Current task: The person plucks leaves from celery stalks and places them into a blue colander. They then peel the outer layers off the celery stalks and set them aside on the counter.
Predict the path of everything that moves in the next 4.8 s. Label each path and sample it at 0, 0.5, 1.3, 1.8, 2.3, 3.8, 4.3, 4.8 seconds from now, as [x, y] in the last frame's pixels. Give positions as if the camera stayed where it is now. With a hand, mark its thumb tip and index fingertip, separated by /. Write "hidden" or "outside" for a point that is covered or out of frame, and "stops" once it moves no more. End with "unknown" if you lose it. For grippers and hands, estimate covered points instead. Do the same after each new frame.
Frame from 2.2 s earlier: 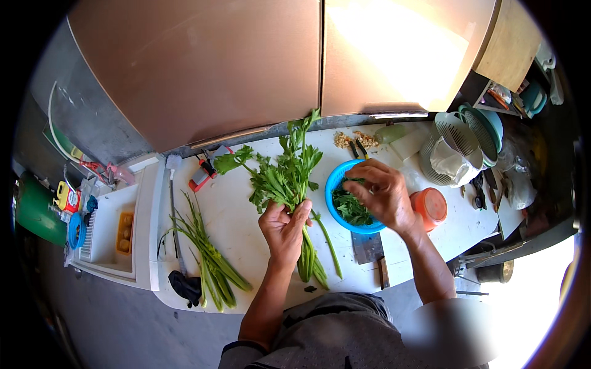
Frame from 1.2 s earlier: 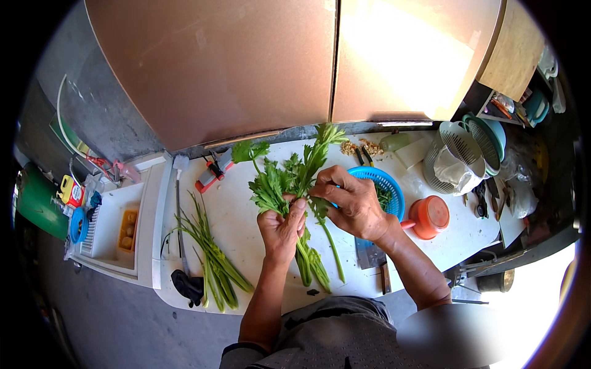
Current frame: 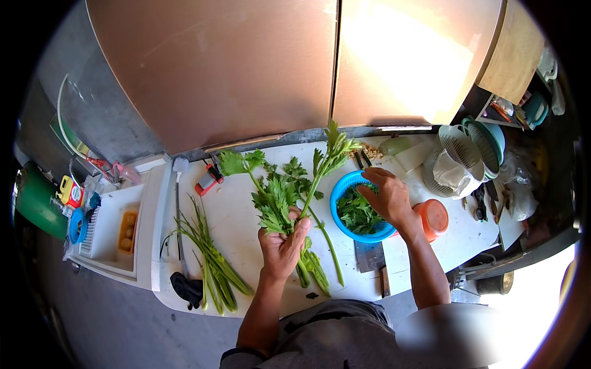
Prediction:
large celery bunch: [291, 217] [302, 208] [300, 196] [299, 193] [298, 192] [302, 196] stops
left hand: [305, 219]/[301, 222] [322, 204]/[321, 201] [319, 182]/[314, 181] [309, 184]/[306, 184] [306, 182]/[303, 181] [313, 189]/[313, 188] [314, 191]/[313, 182] [312, 195]/[309, 204]
right hand: [364, 185]/[366, 179] [344, 184]/[349, 172] [336, 193]/[340, 176] [323, 181]/[329, 152] [318, 189]/[315, 185] [389, 171]/[390, 158] [354, 181]/[355, 176] [362, 160]/[361, 160]

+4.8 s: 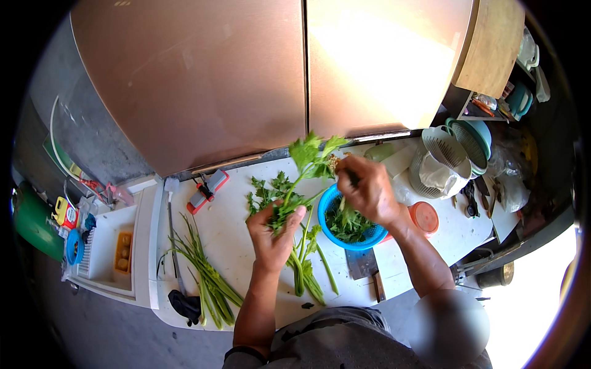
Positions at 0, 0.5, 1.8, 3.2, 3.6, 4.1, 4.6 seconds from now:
large celery bunch: [290, 212] [289, 209] [295, 226] [292, 227] stops
left hand: [300, 207]/[297, 216] [301, 205]/[299, 211] [305, 220]/[293, 190] [305, 226]/[301, 223] [301, 224]/[295, 224] [302, 218]/[300, 218] [306, 227]/[303, 227]
right hand: [347, 171]/[347, 171] [351, 187]/[342, 177] [310, 220]/[312, 211] [311, 228]/[307, 221] [309, 229]/[308, 222] [308, 223]/[312, 219] [313, 221]/[304, 203]

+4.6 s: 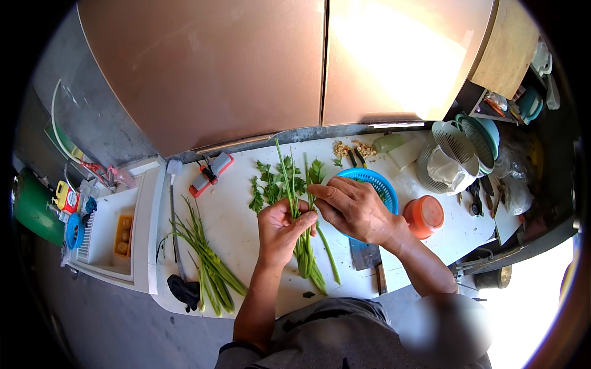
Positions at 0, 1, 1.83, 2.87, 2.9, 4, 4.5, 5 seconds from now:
large celery bunch: [296, 210] [243, 232] [272, 240] [272, 237] [271, 237] [279, 231] [278, 235] [277, 236]
left hand: [314, 213]/[311, 213] [227, 214]/[232, 213] [279, 255]/[286, 242] [295, 253]/[295, 254] [293, 252]/[294, 254] [301, 254]/[299, 256] [302, 254]/[302, 257] [299, 250]/[303, 250]
right hand: [322, 207]/[315, 188] [339, 230]/[339, 220] [288, 258]/[284, 258] [297, 249]/[298, 251] [298, 249]/[298, 252] [320, 231]/[326, 215] [306, 236]/[303, 233] [304, 244]/[304, 243]

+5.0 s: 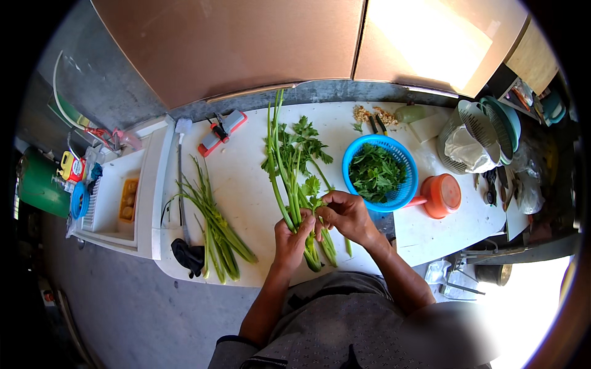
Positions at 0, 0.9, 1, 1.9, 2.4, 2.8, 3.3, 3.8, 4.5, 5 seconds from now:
large celery bunch: [292, 201] [286, 200] [287, 199] [283, 209] [206, 222] [215, 225] stops
single long celery stalk: [327, 183] [327, 183] [327, 183] [327, 183] [327, 183] [330, 190] [306, 189] [275, 202] [292, 199] [294, 193]
left hand: [313, 218]/[317, 218] [312, 216]/[314, 218] [313, 217]/[313, 219] [315, 225]/[315, 228] [221, 219]/[221, 219] [211, 219]/[198, 216] [278, 175]/[293, 174] [265, 176]/[270, 172] [291, 189]/[295, 186] [296, 194]/[295, 189]
right hand: [320, 211]/[319, 210] [316, 214]/[319, 217] [322, 218]/[323, 213] [329, 218]/[325, 214] [390, 168]/[389, 158] [343, 220]/[346, 211] [329, 236]/[327, 230] [316, 251]/[312, 243] [307, 194]/[308, 186] [325, 186]/[324, 178]

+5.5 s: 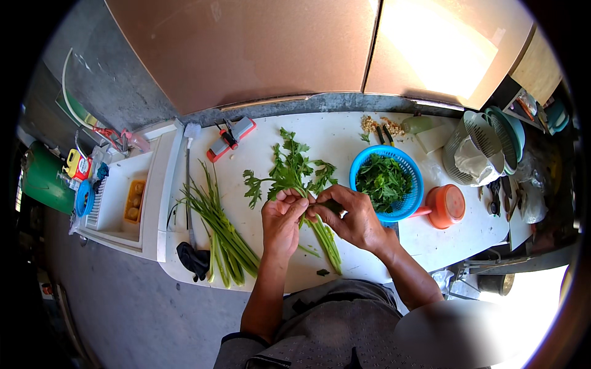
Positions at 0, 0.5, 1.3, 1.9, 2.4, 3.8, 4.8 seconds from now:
single long celery stalk: [303, 205] [309, 202] [310, 212] [313, 220] [307, 224] [277, 252] [292, 242]
left hand: [303, 199]/[307, 197] [311, 197]/[308, 196] [309, 209]/[307, 210] [317, 222]/[314, 223] [320, 233]/[315, 233] [321, 240]/[317, 242] [312, 242]/[309, 243]
right hand: [319, 212]/[320, 202] [321, 204]/[324, 200] [322, 215]/[314, 203] [330, 225]/[329, 222] [394, 182]/[394, 163] [323, 248]/[320, 247] [331, 231]/[329, 230]

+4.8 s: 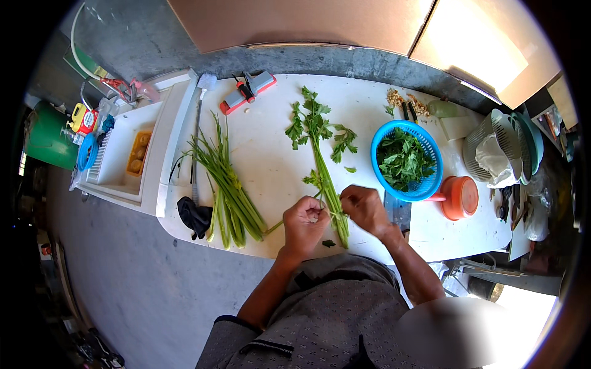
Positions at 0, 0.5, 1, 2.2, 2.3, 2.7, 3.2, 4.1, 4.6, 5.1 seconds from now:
single long celery stalk: [305, 207] [311, 200] [240, 168] [260, 190] stops
short pale celery sprig: hidden hidden hidden [333, 178] [331, 177] [335, 184] [335, 189] [330, 198] [290, 189] hidden
left hand: [324, 209]/[321, 210] [319, 204]/[315, 205] [196, 170]/[195, 165] [316, 172]/[320, 172] [324, 177]/[327, 176] [334, 191]/[334, 187] [333, 193]/[332, 194] [334, 199]/[332, 202] [299, 187]/[291, 177] [313, 162]/[304, 158]
right hand: [345, 200]/[344, 199] [335, 213]/[333, 214] [415, 162]/[422, 149] [337, 220]/[339, 213] [336, 220]/[338, 213] [337, 191]/[335, 189] [342, 193]/[342, 192] [346, 191]/[345, 191] [419, 157]/[420, 149] [408, 188]/[405, 187]

